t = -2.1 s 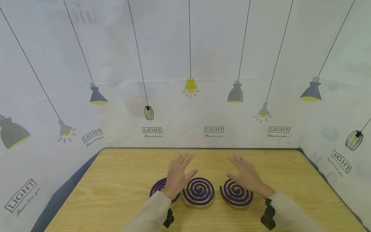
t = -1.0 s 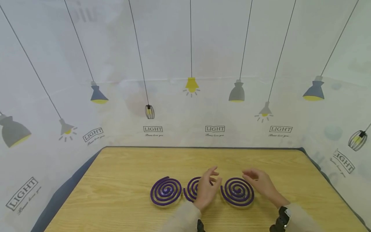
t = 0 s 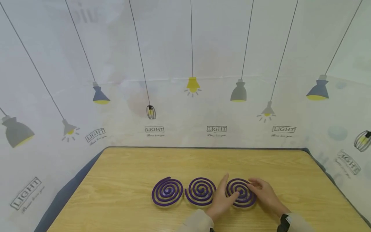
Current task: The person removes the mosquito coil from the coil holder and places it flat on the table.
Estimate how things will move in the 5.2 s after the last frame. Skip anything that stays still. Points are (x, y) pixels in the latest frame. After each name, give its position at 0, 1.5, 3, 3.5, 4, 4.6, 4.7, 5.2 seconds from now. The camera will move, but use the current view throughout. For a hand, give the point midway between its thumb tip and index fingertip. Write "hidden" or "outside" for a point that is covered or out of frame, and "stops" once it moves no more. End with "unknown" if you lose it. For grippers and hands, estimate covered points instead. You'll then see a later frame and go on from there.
purple spiral mosquito coil: (241, 193) (241, 193) (240, 187) (235, 182) (235, 177) (235, 174) (235, 172) (232, 171)
left hand: (231, 178) (229, 182) (228, 178) (223, 170) (220, 169) (219, 168) (219, 166) (218, 164)
right hand: (245, 178) (244, 180) (245, 174) (244, 172) (245, 168) (245, 165) (245, 164) (242, 165)

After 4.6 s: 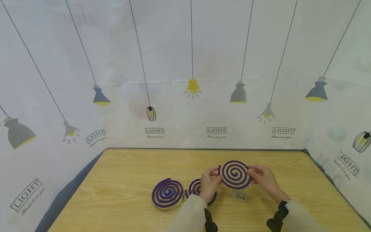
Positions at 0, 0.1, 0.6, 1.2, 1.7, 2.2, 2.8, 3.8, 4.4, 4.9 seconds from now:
left hand: (219, 169) (219, 167) (218, 166) (215, 167) (216, 169) (216, 169) (221, 169) (223, 166) (222, 162) (221, 162)
right hand: (245, 166) (244, 165) (242, 166) (239, 168) (240, 170) (240, 171) (240, 171) (242, 171) (241, 165) (234, 165)

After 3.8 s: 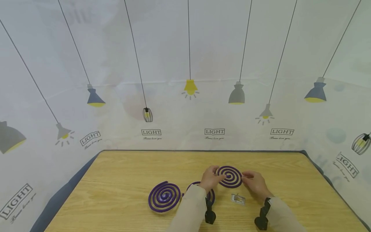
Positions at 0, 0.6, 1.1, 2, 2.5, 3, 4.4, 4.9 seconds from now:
purple spiral mosquito coil: (199, 195) (199, 195) (199, 195) (199, 195) (199, 195) (199, 196) (208, 198) (210, 198)
left hand: (221, 168) (220, 165) (219, 165) (198, 175) (196, 178) (198, 181) (199, 186) (200, 186)
right hand: (241, 173) (239, 167) (232, 167) (218, 181) (212, 186) (211, 185) (217, 185) (216, 185)

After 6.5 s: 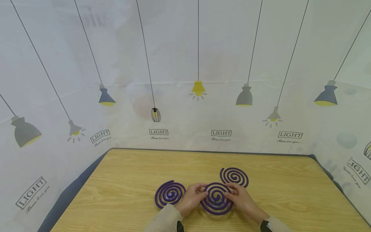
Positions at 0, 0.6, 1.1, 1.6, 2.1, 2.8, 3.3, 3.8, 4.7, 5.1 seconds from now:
purple spiral mosquito coil: (217, 198) (217, 194) (213, 191) (211, 184) (209, 180) (208, 177) stops
left hand: (208, 186) (208, 181) (205, 178) (200, 174) (197, 174) (195, 171) stops
right hand: (223, 186) (225, 182) (224, 181) (222, 176) (219, 172) stops

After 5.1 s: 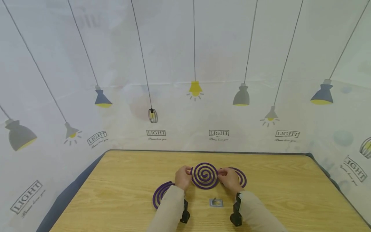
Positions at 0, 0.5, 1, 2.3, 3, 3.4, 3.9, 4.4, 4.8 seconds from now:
left hand: (191, 170) (192, 170) (192, 170) (192, 168) (196, 166) (192, 168) (181, 175) (169, 177) (163, 180)
right hand: (217, 172) (218, 172) (217, 172) (217, 169) (214, 169) (208, 172) (194, 182) (186, 184) (184, 184)

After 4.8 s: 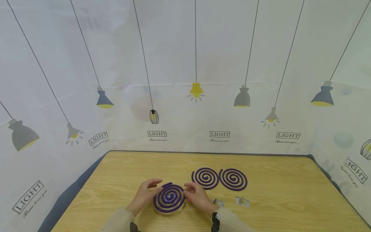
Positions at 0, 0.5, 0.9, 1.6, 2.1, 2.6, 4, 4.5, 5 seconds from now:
purple spiral mosquito coil: (169, 198) (169, 197) (170, 197) (170, 198) (169, 198) (170, 196) (171, 185) (172, 181) (175, 177)
left hand: (164, 180) (162, 187) (162, 187) (161, 187) (161, 186) (161, 184) (161, 174) (162, 171) (165, 168)
right hand: (185, 185) (182, 187) (182, 187) (182, 189) (182, 189) (183, 188) (185, 175) (186, 172) (188, 169)

